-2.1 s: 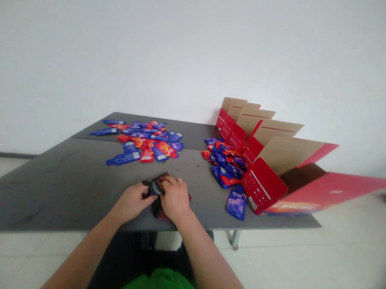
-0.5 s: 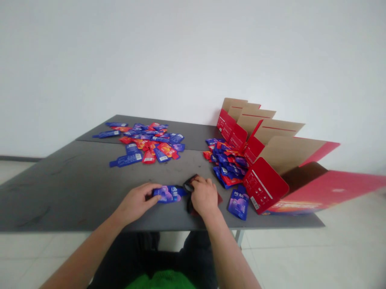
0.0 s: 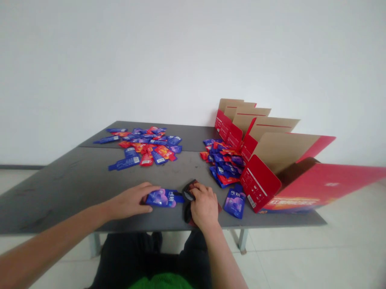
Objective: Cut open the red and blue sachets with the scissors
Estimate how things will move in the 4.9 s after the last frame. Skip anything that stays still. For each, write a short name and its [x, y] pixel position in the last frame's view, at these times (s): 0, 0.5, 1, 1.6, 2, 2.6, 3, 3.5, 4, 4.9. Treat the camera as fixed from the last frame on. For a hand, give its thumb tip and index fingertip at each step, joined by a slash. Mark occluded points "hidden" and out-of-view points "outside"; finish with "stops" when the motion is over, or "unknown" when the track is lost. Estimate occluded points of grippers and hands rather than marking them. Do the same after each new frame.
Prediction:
dark red and black pouch with strap: [192, 201] [193, 200] [193, 198] [169, 179] [175, 202] [159, 193] [175, 180] [159, 195] stops
blue sachet: [163, 197] [167, 192] [168, 184] [161, 189] [164, 188] [164, 189] [163, 190] hidden hidden hidden
left hand: [151, 207]/[162, 189] [160, 199]/[166, 191] [163, 184]/[154, 194] [156, 186]/[158, 187] [153, 194]/[158, 191] [154, 195]/[158, 193] [155, 195]/[158, 193] [153, 196]/[155, 196] stops
right hand: [197, 199]/[190, 192] [198, 197]/[192, 190] [198, 194]/[191, 186] [169, 179]/[167, 174] [175, 188]/[176, 187] [164, 187]/[162, 181] [173, 176]/[172, 173] [162, 189]/[161, 183] [163, 187]/[163, 181] [164, 186]/[164, 183]

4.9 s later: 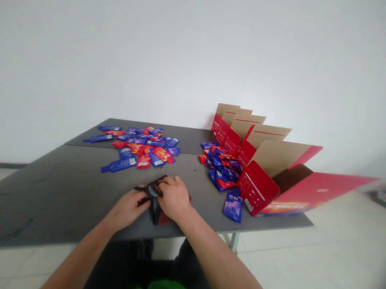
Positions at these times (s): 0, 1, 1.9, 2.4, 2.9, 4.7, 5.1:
dark red and black pouch with strap: [158, 200] [163, 198] [188, 216] [187, 216] [188, 213] stops
blue sachet: hidden hidden [171, 188] [172, 183] [179, 164] hidden hidden
blue sachet: [120, 165] [120, 165] [120, 165] [120, 165] [120, 165] [125, 166] [127, 160]
left hand: [151, 201]/[154, 201] [152, 200]/[154, 199] [157, 203]/[159, 194] [164, 190]/[168, 188] [183, 168]/[179, 169] [118, 174]/[122, 166] [118, 162]/[116, 165]
right hand: [163, 191]/[163, 188] [166, 189]/[166, 188] [193, 210]/[190, 202] [193, 211]/[190, 203] [189, 212]/[189, 205] [195, 213]/[188, 203] [194, 213]/[188, 204]

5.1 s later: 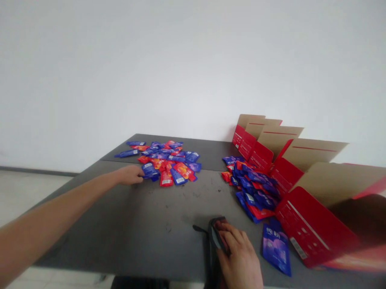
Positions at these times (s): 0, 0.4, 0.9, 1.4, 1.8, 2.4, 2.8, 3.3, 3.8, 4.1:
dark red and black pouch with strap: [217, 248] [217, 244] [218, 252] [187, 221] [180, 228] [201, 214] [199, 218] [207, 215] [214, 213] [189, 221]
blue sachet: [150, 175] [148, 171] [156, 197] [172, 219] [168, 219] [183, 218] [182, 219] [186, 219] [189, 219] [179, 223]
left hand: [142, 178]/[140, 180] [144, 175]/[145, 175] [152, 199]/[145, 203] [180, 220]/[179, 222] [178, 219]/[178, 223] [180, 221]/[175, 226] [179, 221]/[175, 225] stops
right hand: [223, 248]/[215, 233] [224, 248]/[215, 234] [224, 246]/[215, 233] [189, 212]/[189, 206] [186, 216]/[186, 209] [199, 207]/[199, 205] [201, 208]/[200, 208] [205, 206]/[204, 205] [211, 205]/[209, 203] [192, 209]/[192, 207]

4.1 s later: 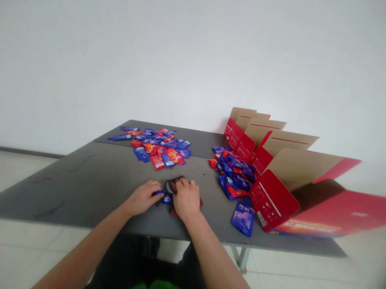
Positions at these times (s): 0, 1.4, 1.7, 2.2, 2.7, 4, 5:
dark red and black pouch with strap: [174, 195] [171, 203] [199, 203] [201, 209] [202, 209] [202, 209] [173, 198]
blue sachet: [166, 197] hidden [175, 196] [173, 196] [175, 196] [172, 188] [165, 203]
left hand: [165, 193]/[163, 196] [165, 194]/[164, 195] [165, 194]/[164, 196] [140, 199]/[145, 195] [162, 207]/[166, 197] [168, 194]/[164, 195] [167, 198]/[167, 202]
right hand: [177, 185]/[178, 185] [175, 191]/[174, 189] [207, 195]/[205, 191] [208, 201]/[207, 199] [209, 202]/[207, 199] [210, 203]/[207, 197] [176, 193]/[172, 187]

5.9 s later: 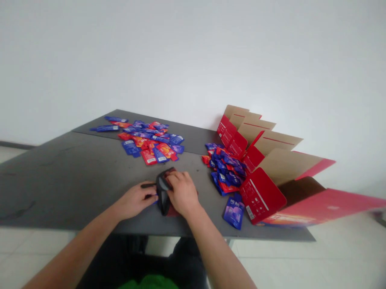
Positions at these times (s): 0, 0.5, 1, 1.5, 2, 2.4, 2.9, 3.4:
dark red and black pouch with strap: [166, 192] [170, 191] [171, 189] [189, 181] [170, 204] [167, 204] [166, 204] [160, 207]
blue sachet: [159, 197] [159, 195] [158, 195] [173, 189] [155, 203] [151, 209] stops
left hand: [158, 197]/[156, 203] [160, 198]/[156, 204] [159, 198]/[157, 203] [159, 198]/[153, 205] [149, 193]/[143, 195] [159, 198]/[157, 198] [156, 199]/[160, 196] [156, 204]/[160, 196]
right hand: [170, 188]/[166, 183] [174, 186]/[171, 180] [174, 186]/[171, 180] [193, 174]/[191, 173] [175, 192]/[177, 191] [171, 195]/[171, 192] [167, 198]/[166, 195] [167, 200]/[163, 194]

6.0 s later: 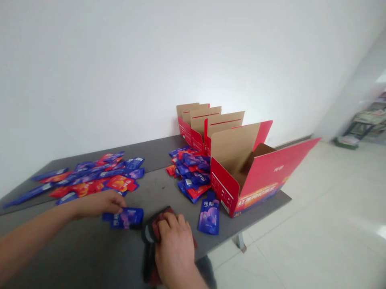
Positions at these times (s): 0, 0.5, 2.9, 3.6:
dark red and black pouch with strap: [154, 243] [153, 234] [162, 235] [133, 244]
blue sachet: hidden hidden [26, 210] [114, 242]
right hand: [159, 230]/[158, 228] [155, 233]/[155, 230] [170, 236]/[160, 223] [137, 236]/[129, 228]

